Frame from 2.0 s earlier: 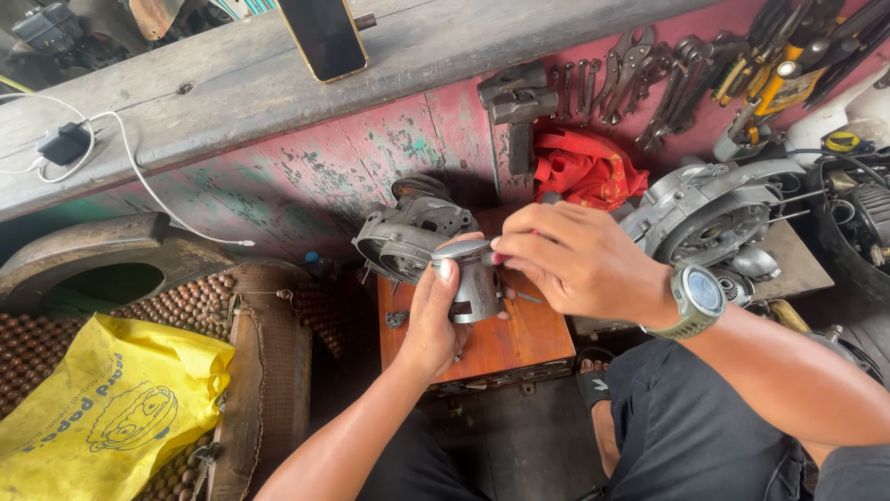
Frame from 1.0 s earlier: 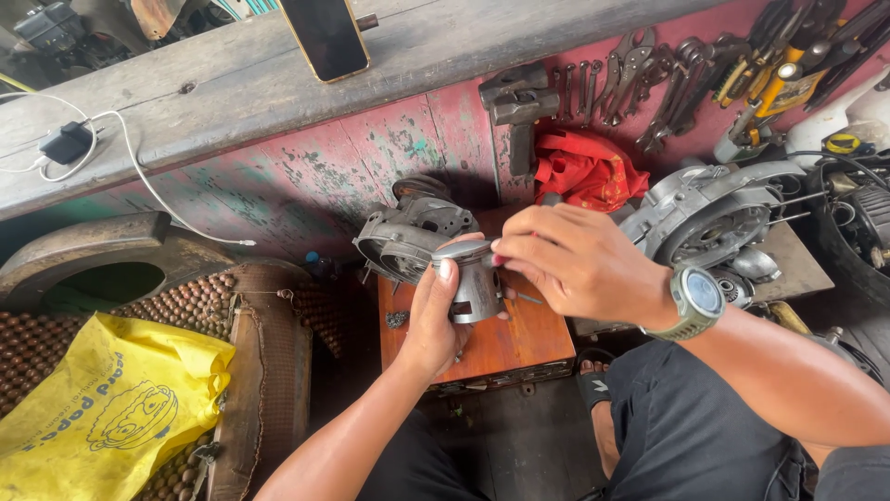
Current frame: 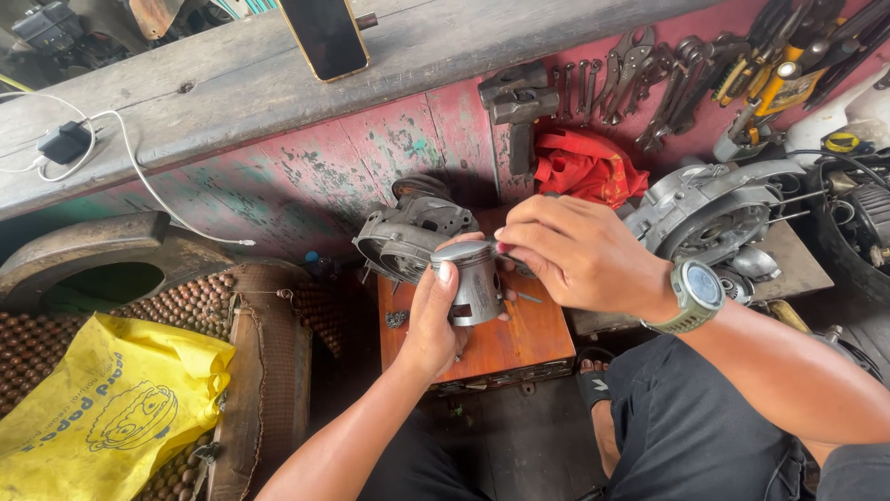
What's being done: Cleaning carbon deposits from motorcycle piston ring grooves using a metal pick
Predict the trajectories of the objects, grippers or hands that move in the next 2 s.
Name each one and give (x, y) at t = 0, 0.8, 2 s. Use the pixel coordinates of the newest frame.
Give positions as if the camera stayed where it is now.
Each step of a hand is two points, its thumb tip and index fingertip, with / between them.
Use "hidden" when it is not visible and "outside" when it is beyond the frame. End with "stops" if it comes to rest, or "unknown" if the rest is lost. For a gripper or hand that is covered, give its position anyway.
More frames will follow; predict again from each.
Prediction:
small metal pick with red grip: (501, 249) (496, 256) (488, 275)
right hand: (511, 244)/(500, 241) (510, 254)/(497, 249) (503, 268)/(485, 268)

